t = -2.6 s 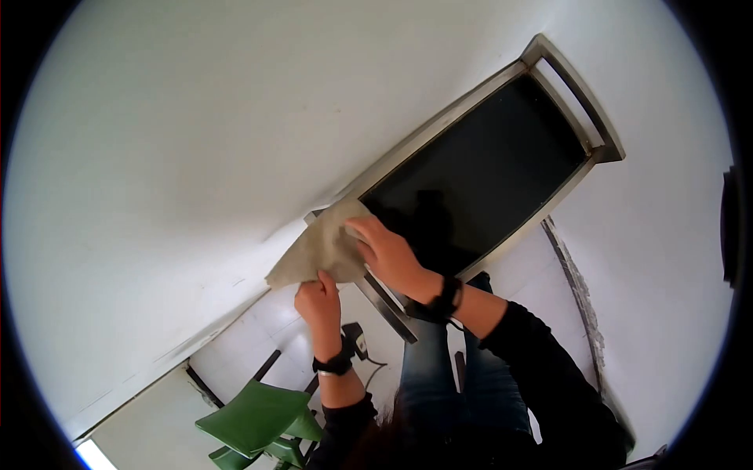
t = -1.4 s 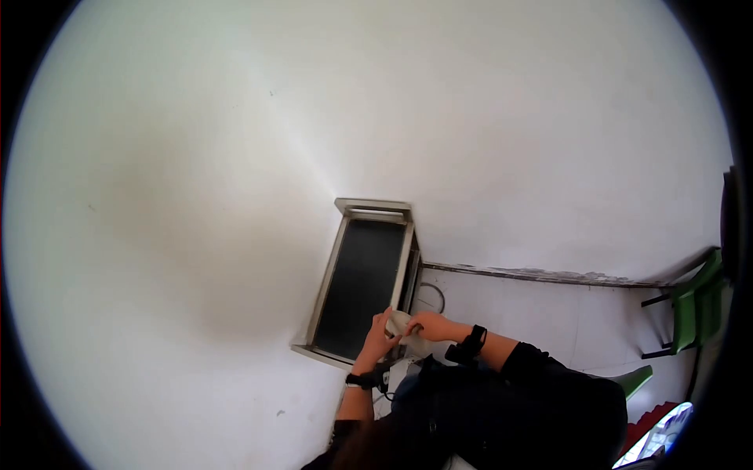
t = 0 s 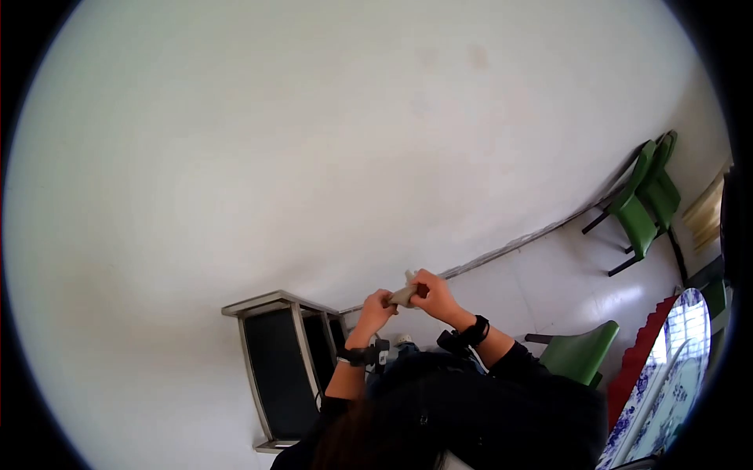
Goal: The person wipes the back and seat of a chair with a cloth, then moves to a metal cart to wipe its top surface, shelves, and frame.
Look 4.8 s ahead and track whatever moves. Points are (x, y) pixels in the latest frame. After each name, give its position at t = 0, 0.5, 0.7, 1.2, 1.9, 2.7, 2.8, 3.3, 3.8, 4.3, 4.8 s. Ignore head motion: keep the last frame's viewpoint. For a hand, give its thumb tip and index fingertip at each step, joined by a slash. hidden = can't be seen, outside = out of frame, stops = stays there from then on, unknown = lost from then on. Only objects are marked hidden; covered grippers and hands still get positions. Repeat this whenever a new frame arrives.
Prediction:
beige cleaning cloth: (402, 295) (362, 275) (334, 260) (364, 347) (337, 448) (336, 469) (336, 469) outside outside (300, 454) (304, 450)
left hand: (393, 305)/(393, 297) (337, 289)/(338, 280) (327, 301)/(319, 285) (354, 378)/(347, 368) outside/(328, 467) outside outside outside outside outside (316, 465)/(300, 461)
right hand: (414, 293)/(414, 286) (393, 262)/(393, 253) (380, 245)/(374, 226) (379, 314)/(375, 315) (341, 429)/(340, 425) (318, 454)/(320, 452) (323, 451)/(325, 449) outside outside (314, 463)/(291, 459) (327, 458)/(307, 453)

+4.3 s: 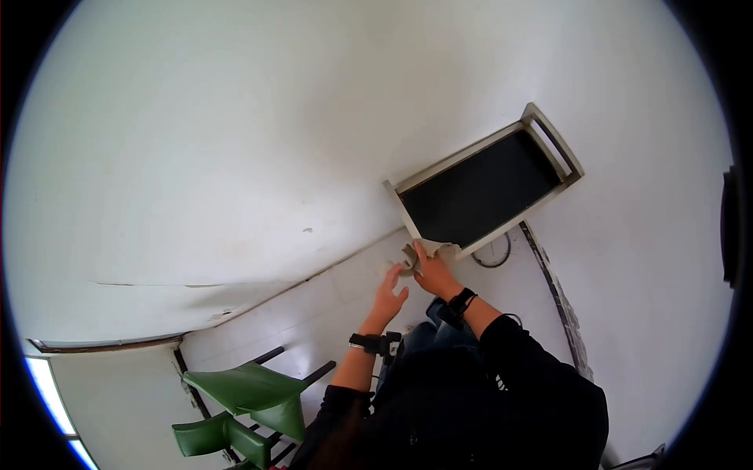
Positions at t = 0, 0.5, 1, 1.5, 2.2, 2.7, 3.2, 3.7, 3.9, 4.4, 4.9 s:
beige cleaning cloth: (431, 250) (425, 247) (403, 212) (421, 247) (426, 252) (419, 245) (418, 268) (396, 287) (397, 278) (402, 243) (396, 257)
left hand: (407, 289)/(402, 265) (415, 272)/(412, 250) (400, 242)/(397, 222) (413, 261)/(417, 240) (412, 262)/(421, 247) (395, 257)/(398, 260) (395, 268)/(401, 277) (398, 296)/(406, 312) (392, 283)/(409, 292) (390, 252)/(400, 253) (391, 253)/(405, 253)
right hand: (418, 268)/(418, 240) (419, 276)/(416, 251) (398, 241)/(396, 226) (419, 281)/(414, 250) (414, 280)/(417, 252) (411, 263)/(416, 239) (402, 283)/(407, 270) (407, 294)/(405, 286) (406, 290)/(403, 283) (400, 272)/(407, 251) (400, 276)/(413, 257)

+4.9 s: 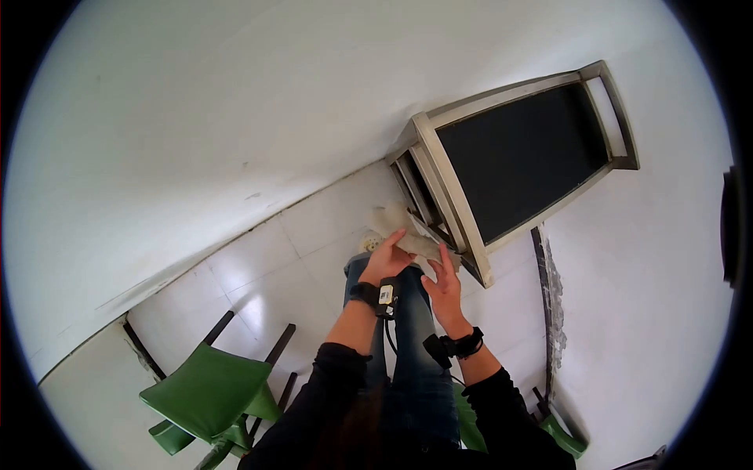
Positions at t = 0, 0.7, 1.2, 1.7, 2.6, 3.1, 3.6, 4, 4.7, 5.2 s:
beige cleaning cloth: (407, 237) (423, 180) (432, 199) (444, 220) (474, 208) (506, 258) (588, 254) (592, 233) (585, 195) (600, 199)
left hand: (395, 228)/(414, 225) (431, 184)/(425, 157) (439, 225)/(440, 202) (427, 217)/(424, 210) (449, 266)/(478, 226) (500, 269)/(504, 249) (561, 254)/(563, 239) (574, 245)/(581, 233) (570, 187)/(576, 171) (589, 193)/(583, 194)
right hand: (422, 279)/(440, 244) (436, 236)/(455, 209) (434, 246)/(450, 220) (418, 254)/(434, 226) (460, 280)/(477, 254) (516, 286)/(520, 266) (589, 264)/(583, 264) (598, 255)/(599, 246) (592, 218)/(592, 214) (615, 209)/(614, 205)

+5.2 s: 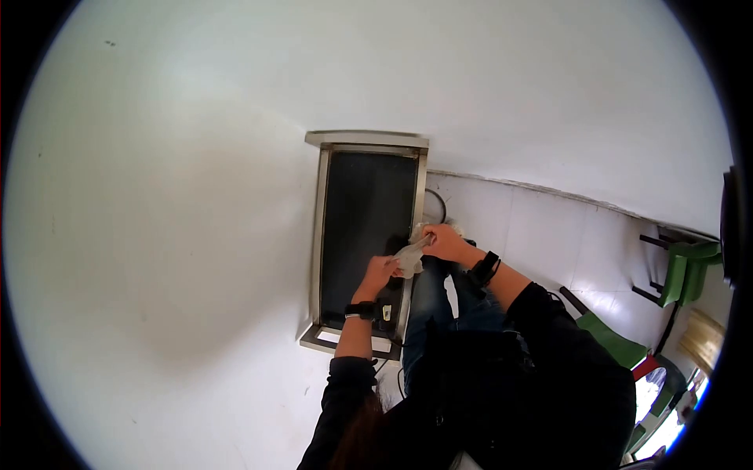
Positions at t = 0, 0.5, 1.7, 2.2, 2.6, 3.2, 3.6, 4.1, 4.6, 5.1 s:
beige cleaning cloth: (411, 255) (391, 260) (373, 185) (357, 167) (394, 234) (392, 197) (393, 236) (392, 232) (387, 215) (390, 265)
left hand: (399, 263)/(401, 262) (376, 251)/(373, 237) (393, 206)/(378, 186) (374, 181)/(359, 164) (409, 258)/(399, 237) (419, 221)/(410, 204) (422, 259)/(411, 244) (430, 251)/(410, 233) (421, 235)/(404, 218) (422, 287)/(407, 266)
right hand: (424, 250)/(426, 240) (419, 244)/(419, 229) (393, 207)/(388, 184) (376, 183)/(370, 165) (410, 256)/(409, 238) (418, 219)/(419, 196) (419, 251)/(423, 227) (416, 223)/(414, 220) (415, 208)/(417, 205) (415, 264)/(417, 271)

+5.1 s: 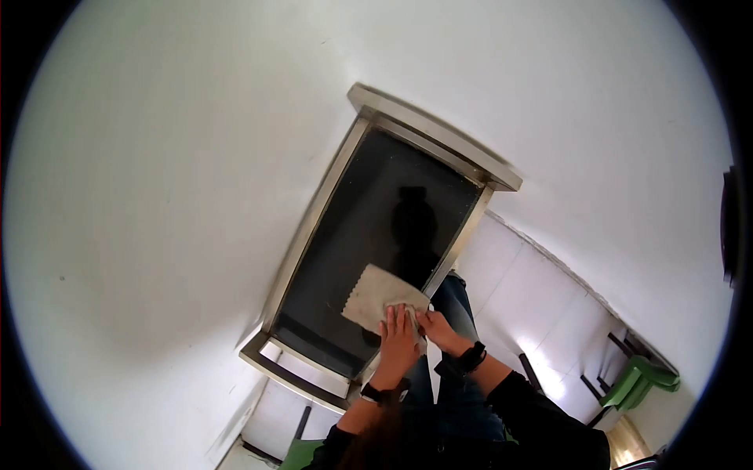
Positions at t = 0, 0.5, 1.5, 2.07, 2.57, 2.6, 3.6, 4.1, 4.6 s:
beige cleaning cloth: (386, 301) (397, 259) (381, 351) (435, 404) (427, 415) (427, 413) (443, 432) (428, 317) (438, 253)
left hand: (415, 343)/(408, 313) (427, 299)/(418, 265) (379, 362)/(380, 359) (429, 406)/(429, 400) (426, 418)/(417, 416) (428, 418)/(418, 416) (462, 446)/(456, 447) (437, 326)/(430, 327) (436, 267)/(428, 252)
right hand: (417, 312)/(413, 318) (444, 276)/(444, 269) (498, 361)/(493, 340) (563, 344)/(558, 337) (517, 394)/(526, 388) (512, 398)/(523, 393) (540, 417)/(548, 416) (473, 304)/(467, 296) (451, 241)/(443, 239)

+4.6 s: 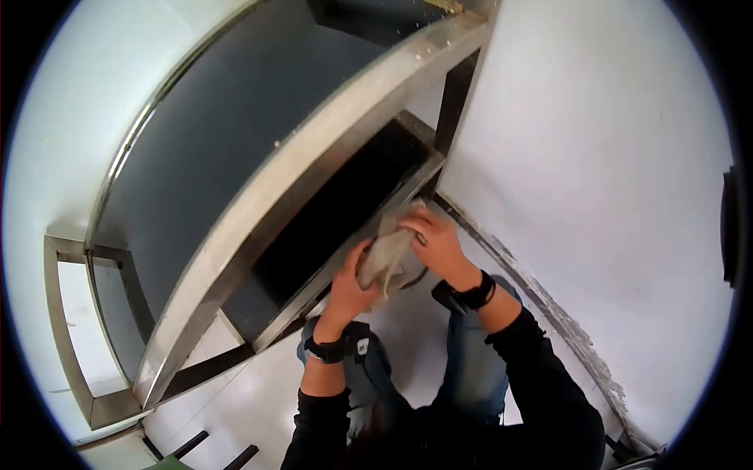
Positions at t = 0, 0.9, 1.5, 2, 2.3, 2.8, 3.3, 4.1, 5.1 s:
beige cleaning cloth: (388, 249) (381, 199) (378, 201) (356, 199) (332, 171) (347, 227) (338, 225) (311, 287) (297, 255)
left hand: (378, 279)/(370, 242) (376, 232)/(395, 200) (348, 249)/(354, 227) (310, 225)/(313, 219) (278, 206)/(276, 184) (343, 264)/(348, 237) (366, 237)/(349, 212) (340, 294)/(315, 275) unknown
right hand: (419, 236)/(403, 224) (430, 208)/(424, 179) (416, 206)/(400, 192) (405, 191)/(396, 182) (380, 152)/(368, 139) (409, 236)/(387, 211) (382, 217)/(377, 194) (349, 268)/(330, 247) (357, 221)/(355, 189)

